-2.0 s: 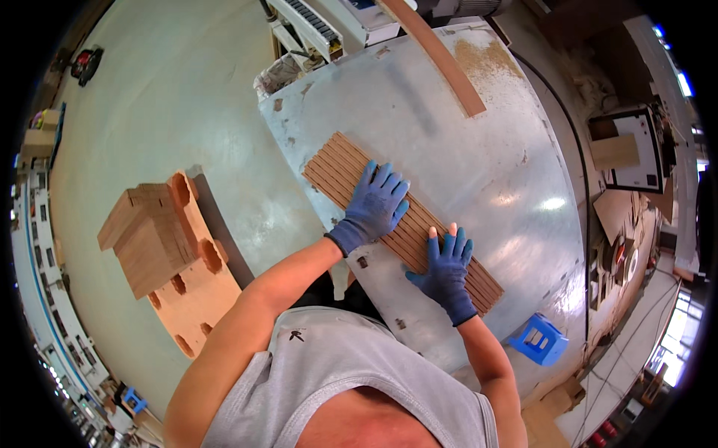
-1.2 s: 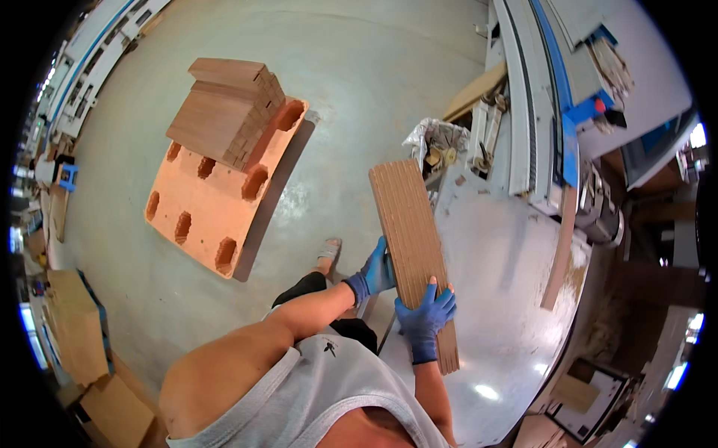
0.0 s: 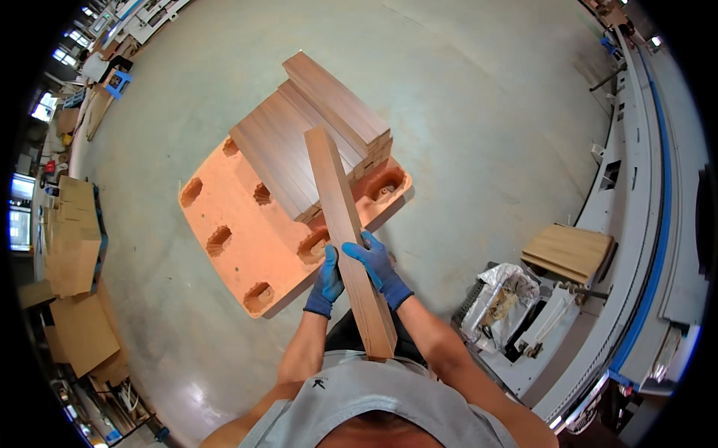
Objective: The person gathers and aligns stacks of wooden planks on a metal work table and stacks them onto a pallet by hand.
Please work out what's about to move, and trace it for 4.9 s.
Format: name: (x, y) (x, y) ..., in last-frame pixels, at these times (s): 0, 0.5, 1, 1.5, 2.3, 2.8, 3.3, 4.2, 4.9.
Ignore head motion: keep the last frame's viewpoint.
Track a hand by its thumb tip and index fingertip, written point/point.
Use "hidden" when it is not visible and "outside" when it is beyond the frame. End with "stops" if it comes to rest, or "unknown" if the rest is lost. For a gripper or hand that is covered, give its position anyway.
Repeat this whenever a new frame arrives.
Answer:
bundle of wooden planks: (347, 237) (330, 169) (320, 138) (315, 121) (315, 111) (319, 115) (321, 113) (328, 115) (324, 119)
left hand: (330, 245)/(350, 240) (319, 181)/(329, 183) (311, 152)/(321, 155) (311, 135)/(317, 137) (309, 119)/(317, 122) (313, 119)/(313, 128) (319, 114)/(316, 127) (321, 108)/(319, 125) (311, 124)/(317, 132)
right hand: (349, 246)/(354, 229) (329, 174)/(335, 173) (318, 143)/(328, 147) (318, 128)/(326, 134) (344, 150)/(350, 147) (345, 141)/(350, 142) (375, 147)/(377, 141) (357, 104)/(363, 111) (363, 100)/(363, 106)

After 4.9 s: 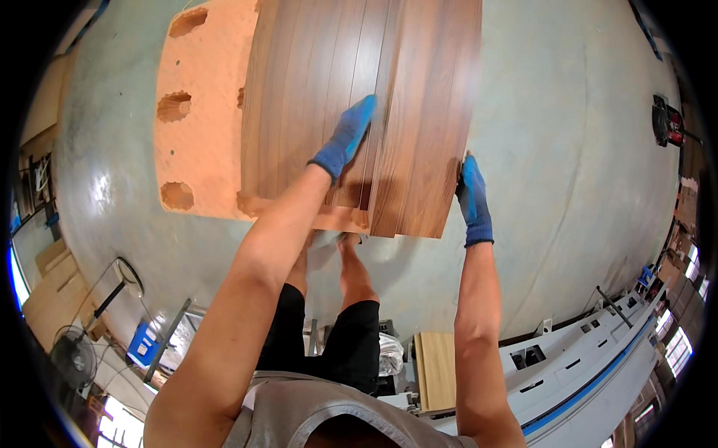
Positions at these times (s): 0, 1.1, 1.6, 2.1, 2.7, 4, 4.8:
bundle of wooden planks: (397, 118) (409, 105) stops
left hand: (376, 100)/(375, 106) (293, 243)/(295, 248) (277, 276)/(273, 277) (295, 280)/(291, 280) (271, 339)/(266, 337) (220, 352)/(219, 343) (233, 354)/(233, 340)
right hand: (467, 158)/(459, 147) (349, 348)/(342, 348) (307, 320)/(307, 320) (260, 372)/(259, 365) (251, 436)/(254, 435) (251, 422)/(256, 424) (251, 424)/(255, 426)

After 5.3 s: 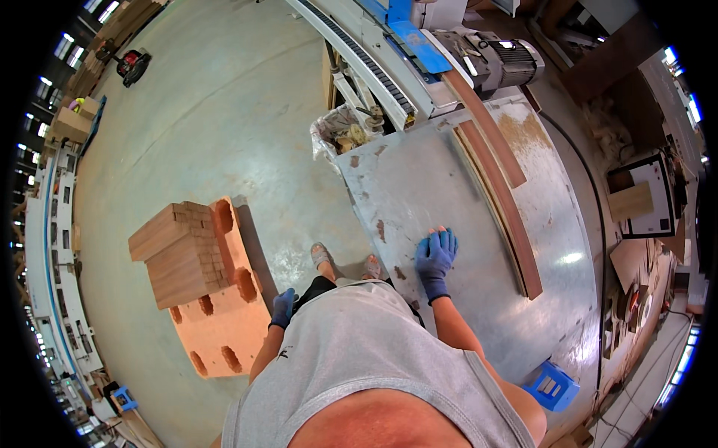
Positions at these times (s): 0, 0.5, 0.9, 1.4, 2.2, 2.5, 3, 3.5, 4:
left hand: (292, 289)/(295, 290) (292, 292)/(296, 294) (296, 277)/(300, 280) (296, 291)/(301, 294) (307, 299)/(313, 305) (307, 299)/(312, 303) (290, 318)/(294, 326) (293, 302)/(297, 302) (301, 302)/(303, 303)
right hand: (428, 242)/(432, 233) (426, 241)/(429, 232) (434, 241)/(438, 232) (452, 288)/(461, 278) (440, 301)/(463, 284) (439, 309)/(469, 280) (434, 311)/(461, 286) (427, 313)/(459, 288) (425, 310)/(455, 287)

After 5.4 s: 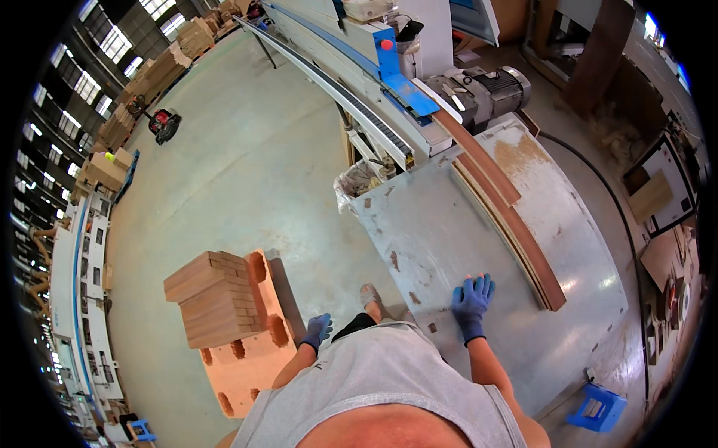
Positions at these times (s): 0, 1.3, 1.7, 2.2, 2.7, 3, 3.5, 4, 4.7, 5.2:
single wooden plank: hidden hidden hidden (456, 141) (456, 141) (466, 148) (475, 156) (507, 206) (514, 212) (515, 212)
left hand: (329, 314)/(329, 316) (332, 324)/(333, 325) (334, 323)/(335, 325) (335, 323)/(334, 325) (336, 321)/(337, 323) (336, 321)/(338, 323) (338, 319)/(338, 322) (348, 308)/(348, 313) stops

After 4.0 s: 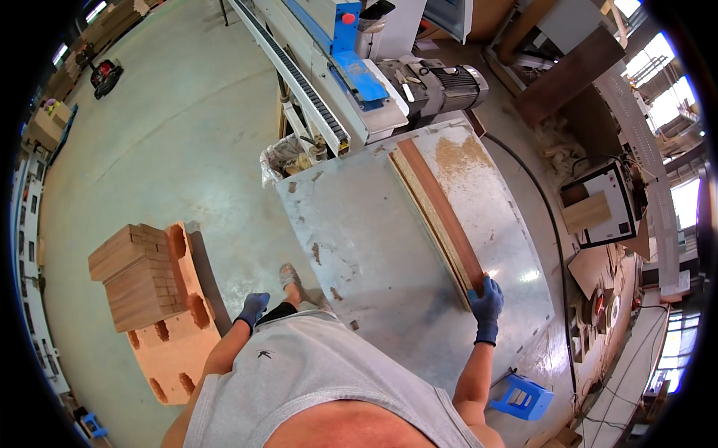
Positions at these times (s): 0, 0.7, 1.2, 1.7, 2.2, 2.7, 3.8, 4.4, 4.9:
single wooden plank: hidden hidden hidden (397, 114) (411, 136) (441, 198) hidden hidden hidden
stack of wooden planks: (439, 224) (439, 224) (439, 224) (439, 224) (439, 224) (439, 224) (411, 238) (336, 280) (352, 276)
left hand: (268, 295)/(268, 300) (261, 298)/(263, 303) (264, 298)/(265, 302) (264, 298)/(264, 302) (263, 298)/(264, 302) (268, 296)/(269, 302) (265, 295)/(268, 297) (260, 236)/(276, 230) (272, 209)/(287, 201)
right hand: (471, 290)/(486, 273) (427, 190)/(439, 176) (418, 173)/(430, 160) (415, 158)/(428, 145) (426, 175)/(437, 162) (470, 280)/(484, 261) (412, 242)/(409, 233) (348, 300)/(344, 280) (364, 305)/(362, 265)

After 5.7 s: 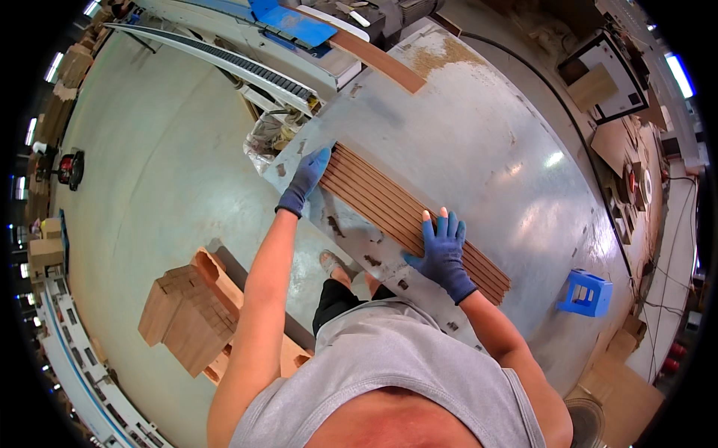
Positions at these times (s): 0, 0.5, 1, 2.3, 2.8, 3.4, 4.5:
stack of wooden planks: (413, 222) (420, 222) (385, 218) (212, 363) (213, 367) (214, 357) (218, 357)
left hand: (326, 150)/(332, 144) (332, 157)/(340, 152) (318, 238)/(328, 230) (207, 378)/(206, 364) (207, 377)/(207, 367) (218, 361)/(220, 359) (214, 368)/(215, 363)
right hand: (411, 255)/(430, 214) (421, 256)/(437, 219) (390, 258)/(394, 219) (200, 372)/(200, 358) (205, 373)/(205, 361) (200, 363)/(198, 358) (190, 342)/(187, 341)

